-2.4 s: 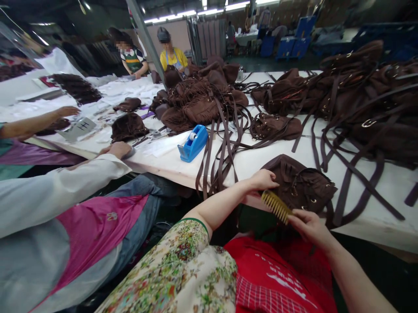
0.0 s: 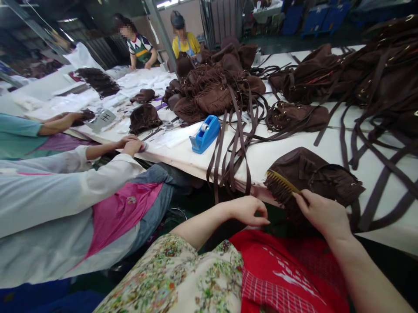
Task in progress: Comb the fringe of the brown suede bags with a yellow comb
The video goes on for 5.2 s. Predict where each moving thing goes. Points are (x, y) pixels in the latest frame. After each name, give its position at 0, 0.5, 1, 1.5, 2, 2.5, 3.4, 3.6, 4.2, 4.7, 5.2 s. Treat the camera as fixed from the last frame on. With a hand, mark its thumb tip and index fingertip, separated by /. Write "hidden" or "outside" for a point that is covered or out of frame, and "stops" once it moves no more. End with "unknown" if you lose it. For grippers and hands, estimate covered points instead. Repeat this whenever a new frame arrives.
yellow wide-tooth comb: (281, 187) (279, 215) (272, 219) (273, 218) (303, 174) (285, 181) (300, 202) (284, 231) (305, 215) (338, 203) (351, 205)
brown suede fringed bag: (310, 183) (309, 185) (316, 195) (301, 176) (300, 168) (300, 168) (303, 173) (302, 175) (302, 176) (303, 176) (299, 179)
left hand: (269, 225)/(265, 224) (271, 166)/(276, 173) (299, 181)/(293, 172) (280, 151)/(273, 151) (276, 185)/(272, 186) (278, 198)/(274, 199) (274, 162)/(283, 164) (271, 158)/(283, 164) (270, 158)/(280, 162) (298, 181)/(301, 168) (292, 160)/(296, 155)
right hand: (295, 195)/(305, 202) (293, 221)/(298, 231) (289, 229)/(292, 237) (292, 232)/(295, 239) (309, 190)/(309, 199) (297, 191)/(307, 196) (311, 215)/(324, 222) (306, 237)/(316, 242) (323, 227)/(331, 231) (353, 220)/(350, 223) (352, 224)/(347, 223)

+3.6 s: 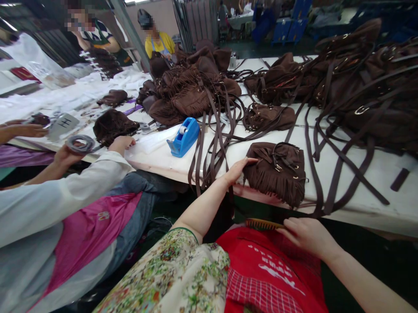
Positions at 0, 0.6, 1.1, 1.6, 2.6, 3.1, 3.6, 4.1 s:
yellow wide-tooth comb: (265, 225) (281, 208) (306, 193) (315, 194) (325, 174) (325, 144) (316, 174) (286, 169)
brown suede fringed bag: (276, 171) (276, 172) (277, 172) (275, 175) (282, 186) (278, 169) stops
left hand: (248, 158)/(259, 162) (247, 158)/(257, 161) (272, 177)/(274, 165) (267, 158)/(270, 153) (287, 228)/(282, 215) (251, 191)/(246, 178) (266, 175)/(263, 170) (269, 186)/(270, 182)
right hand: (282, 227)/(291, 231) (296, 216)/(303, 219) (318, 207)/(316, 209) (317, 210)/(314, 209) (307, 193)/(313, 191) (308, 163)/(313, 157) (307, 190)/(304, 183) (278, 190)/(273, 183)

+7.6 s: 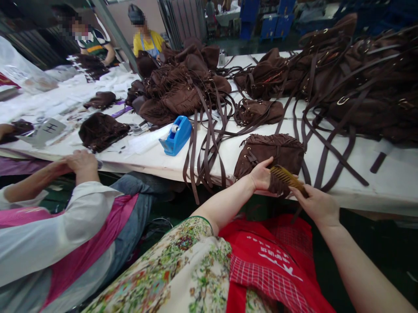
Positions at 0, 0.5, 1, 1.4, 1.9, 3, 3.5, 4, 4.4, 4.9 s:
yellow wide-tooth comb: (287, 178) (271, 203) (260, 220) (296, 171) (272, 204) (271, 214) (281, 190) (278, 167) (257, 160) (247, 156)
left hand: (273, 161)/(292, 175) (279, 164)/(294, 174) (290, 171)/(294, 182) (275, 162)/(294, 176) (276, 163)/(295, 176) (291, 177)/(294, 185) (281, 203)/(280, 203) (243, 171)/(240, 163) (249, 178)/(247, 172) (247, 182)/(251, 178)
right hand: (291, 189)/(303, 194) (278, 212)/(289, 218) (271, 225)/(278, 232) (299, 185)/(308, 193) (279, 215)/(284, 218) (276, 229)/(274, 235) (284, 209)/(285, 211) (275, 182)/(271, 181) (259, 173)/(256, 171) (251, 166)/(245, 166)

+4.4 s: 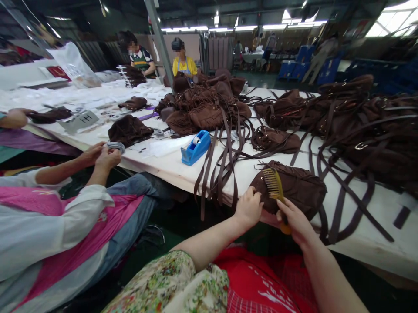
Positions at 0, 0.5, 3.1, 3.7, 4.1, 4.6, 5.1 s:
yellow wide-tooth comb: (274, 187) (264, 181) (263, 172) (284, 194) (284, 197) (284, 207) (280, 217)
left hand: (263, 204)/(262, 197) (262, 208)/(266, 204) (288, 206)/(282, 208) (278, 190)/(293, 203) (278, 190)/(296, 207) (276, 190)/(296, 206) (281, 196)/(288, 201)
right hand: (276, 201)/(272, 198) (268, 192)/(261, 191) (264, 187)/(268, 189) (296, 212)/(297, 216) (299, 215)/(302, 218) (292, 219)/(295, 221) (285, 231)/(286, 235)

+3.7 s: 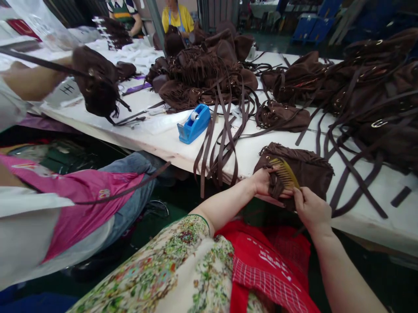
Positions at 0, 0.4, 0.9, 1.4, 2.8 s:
yellow wide-tooth comb: (286, 175) (286, 178) (284, 186) (279, 196) (284, 198)
right hand: (296, 192)/(297, 195) (299, 195)/(301, 198) (290, 198)/(293, 200) (282, 208)/(283, 212) (284, 209)/(285, 210)

